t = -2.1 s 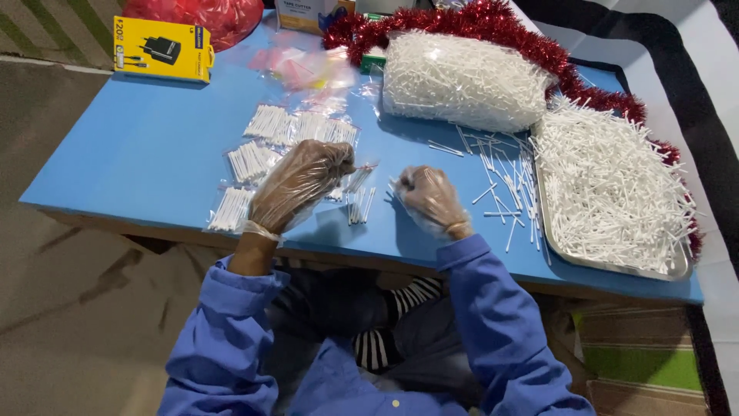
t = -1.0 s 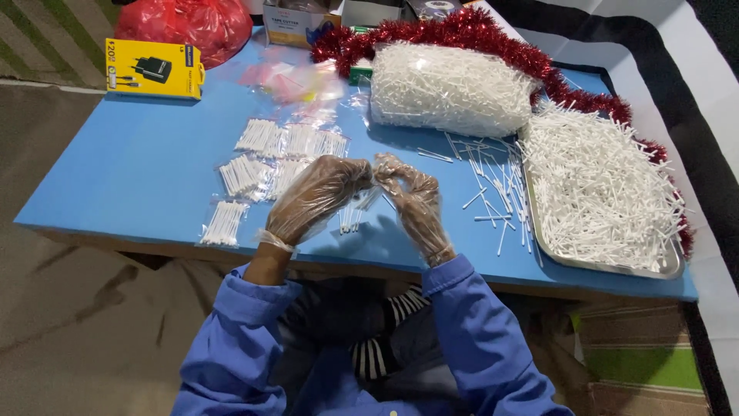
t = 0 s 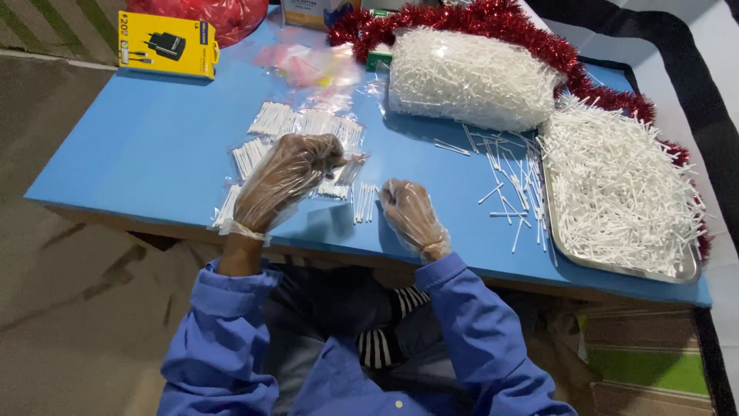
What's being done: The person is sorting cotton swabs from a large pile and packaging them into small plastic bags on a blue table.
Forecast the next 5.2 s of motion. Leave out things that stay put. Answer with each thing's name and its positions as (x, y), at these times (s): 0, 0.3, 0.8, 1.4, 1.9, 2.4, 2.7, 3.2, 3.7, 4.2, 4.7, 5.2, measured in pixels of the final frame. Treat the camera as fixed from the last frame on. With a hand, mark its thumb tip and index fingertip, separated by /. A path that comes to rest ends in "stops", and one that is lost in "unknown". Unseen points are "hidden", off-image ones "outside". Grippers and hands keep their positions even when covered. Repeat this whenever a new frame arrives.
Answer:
small clear zip bag: (350, 170) (344, 170) (356, 174) (384, 180) (391, 185) (396, 182) (390, 185) (389, 184) (371, 172) stops
small bunch of cotton swabs: (365, 203) (362, 195) (392, 190) (436, 182) (450, 161) (409, 159) hidden hidden hidden hidden hidden hidden
white cotton swab: hidden hidden hidden hidden (418, 185) (418, 185) (418, 185) (418, 185) (418, 185) (407, 178) (400, 183) (423, 157)
left hand: (328, 162)/(340, 168) (321, 164)/(333, 170) (338, 172)/(350, 170) (369, 176)/(380, 173) (387, 173)/(381, 173) (399, 172)/(393, 173) (396, 178)/(388, 174) (392, 172)/(397, 176) (357, 163)/(362, 168) stops
right hand: (382, 194)/(386, 201) (355, 201)/(376, 200) (389, 195)/(391, 200) (422, 170)/(423, 172) (436, 149)/(441, 154) (392, 152)/(396, 145) (399, 164)/(405, 132) (395, 186)/(392, 155) (405, 197)/(417, 199) (406, 189)/(407, 189) (412, 182)/(415, 187) (420, 166)/(415, 166)

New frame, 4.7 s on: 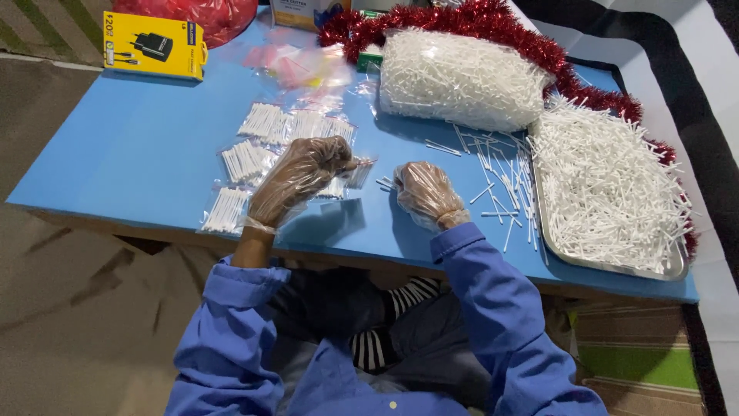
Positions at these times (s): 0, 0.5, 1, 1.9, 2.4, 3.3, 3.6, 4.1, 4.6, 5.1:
small clear zip bag: (359, 173) (362, 172) (377, 178) (382, 180) (378, 183) (369, 174) (368, 172) (376, 176) (386, 176) (395, 178)
white cotton swab: (391, 183) (414, 156) (402, 161) (391, 166) hidden hidden hidden hidden hidden hidden
white cotton swab: (386, 186) (386, 186) (386, 186) (386, 186) (386, 186) (386, 186) (406, 173) (412, 187) (551, 170) (483, 174)
left hand: (349, 166)/(350, 169) (345, 166)/(351, 167) (360, 178)/(371, 173) (367, 180)/(377, 174) (371, 173)/(385, 171) (360, 165)/(360, 166) (358, 166)/(357, 166) (367, 166)/(369, 169) (375, 167)/(382, 168) (388, 167)/(395, 170)
right hand: (404, 181)/(407, 186) (412, 165)/(407, 166) (401, 152)/(410, 143) (387, 153)/(390, 150) (389, 171)/(380, 160) (416, 186)/(411, 182) (406, 185)/(415, 178) (409, 184)/(411, 176) (424, 144)/(423, 140) (399, 159)/(401, 137)

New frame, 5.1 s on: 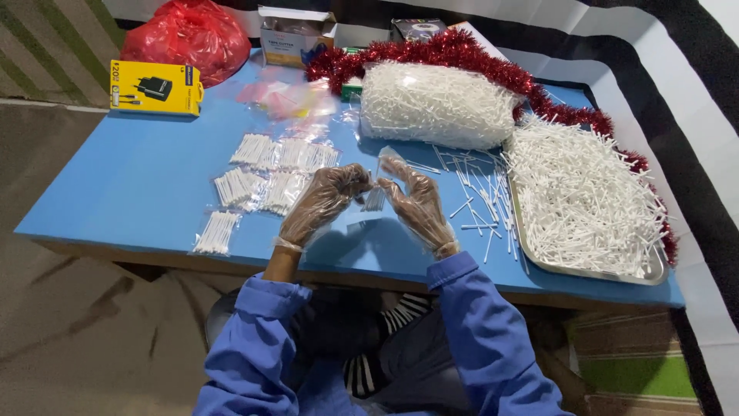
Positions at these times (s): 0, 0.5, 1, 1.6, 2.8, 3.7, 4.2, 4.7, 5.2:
small clear zip bag: (374, 196) (374, 196) (372, 195) (390, 187) (384, 190) (394, 190) stops
left hand: (367, 186)/(373, 189) (373, 186)/(375, 189) (373, 183)/(376, 186) (392, 182)/(387, 172) (383, 188)/(382, 182) (400, 189)/(396, 184) (405, 190)/(401, 187) stops
right hand: (376, 178)/(377, 158) (374, 183)/(371, 158) (379, 191)/(377, 158) (390, 187)/(392, 191) (391, 190)/(389, 187) (417, 195)/(398, 180) (409, 197)/(392, 178) (408, 192)/(395, 174) (411, 191)/(402, 173)

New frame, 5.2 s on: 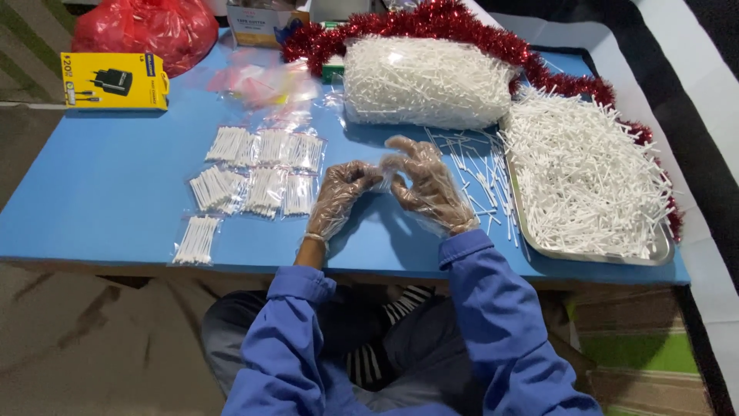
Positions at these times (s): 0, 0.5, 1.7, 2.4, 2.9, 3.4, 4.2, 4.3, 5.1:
small clear zip bag: (380, 178) (379, 179) (378, 172) (374, 170) (375, 171) (378, 168) (354, 156) (337, 159) (241, 180)
left hand: (391, 178)/(388, 172) (393, 181)/(392, 175) (391, 175)/(386, 169) (377, 171)/(374, 166) (370, 171)/(366, 165) (368, 165)/(369, 159) (340, 155)/(342, 152) (328, 155)/(328, 153) (218, 186)/(217, 191)
right hand: (395, 175)/(384, 156) (394, 178)/(376, 159) (392, 166)/(404, 125) (379, 175)/(372, 171) (380, 174)/(382, 170) (367, 176)/(368, 171) (351, 162)/(360, 163) (334, 164)/(345, 166) (250, 181)/(251, 189)

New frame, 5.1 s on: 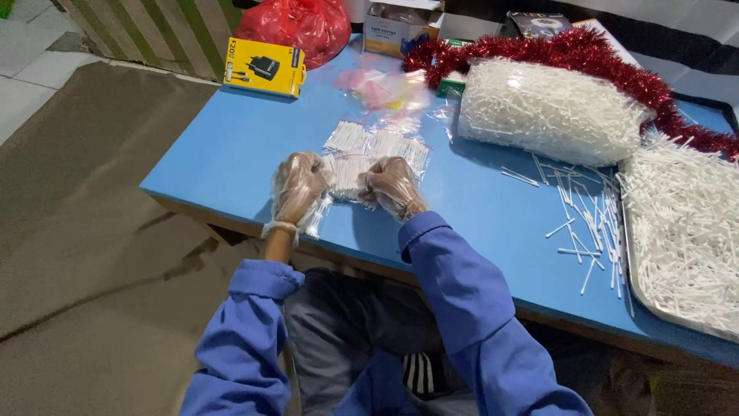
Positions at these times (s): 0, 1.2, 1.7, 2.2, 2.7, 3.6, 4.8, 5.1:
handful of loose cotton swabs: hidden hidden hidden hidden hidden (684, 252) (704, 212) (589, 205)
left hand: (327, 175)/(324, 179) (317, 186)/(312, 175) (341, 163)/(343, 154) (474, 198)/(480, 188) (532, 220)/(540, 193) (664, 260)/(680, 224) (555, 190)/(547, 160) (533, 187)/(518, 164)
right hand: (358, 176)/(356, 183) (349, 185)/(357, 175) (372, 167)/(379, 162) (487, 183)/(508, 186) (585, 237)/(614, 228) (682, 241)/(690, 234) (687, 201)/(697, 210) (565, 230)/(569, 201)

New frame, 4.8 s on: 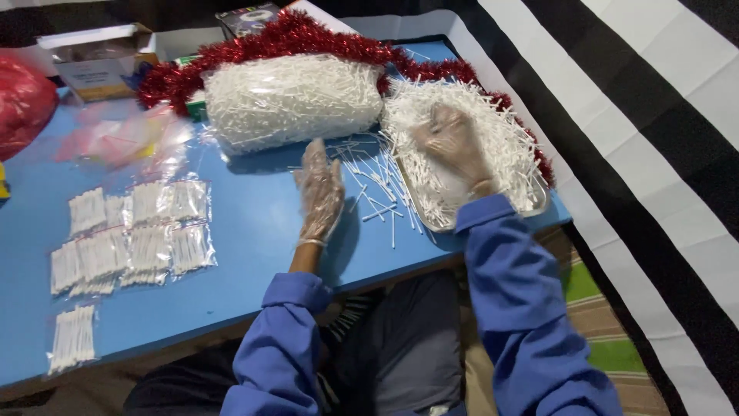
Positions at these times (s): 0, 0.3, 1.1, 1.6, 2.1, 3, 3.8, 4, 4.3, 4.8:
handful of loose cotton swabs: (430, 134) (363, 163) (375, 163) (370, 165) (360, 159) stops
left hand: (339, 161)/(320, 137) (320, 167)/(300, 151) (376, 193)/(367, 189) (350, 185)/(357, 187) (362, 170)/(361, 170) (350, 165)/(348, 164) (357, 170)/(359, 167) (360, 177)/(361, 169) (367, 185)/(366, 173) (347, 170)/(348, 171)
right hand: (413, 131)/(425, 135) (356, 194)/(345, 168) (352, 193)/(352, 152) (368, 181)/(374, 189) (373, 169)/(379, 164) (377, 152)/(380, 148) (376, 164)/(365, 152) (365, 160)/(362, 150) (365, 160)/(365, 141) (364, 162)/(369, 159)

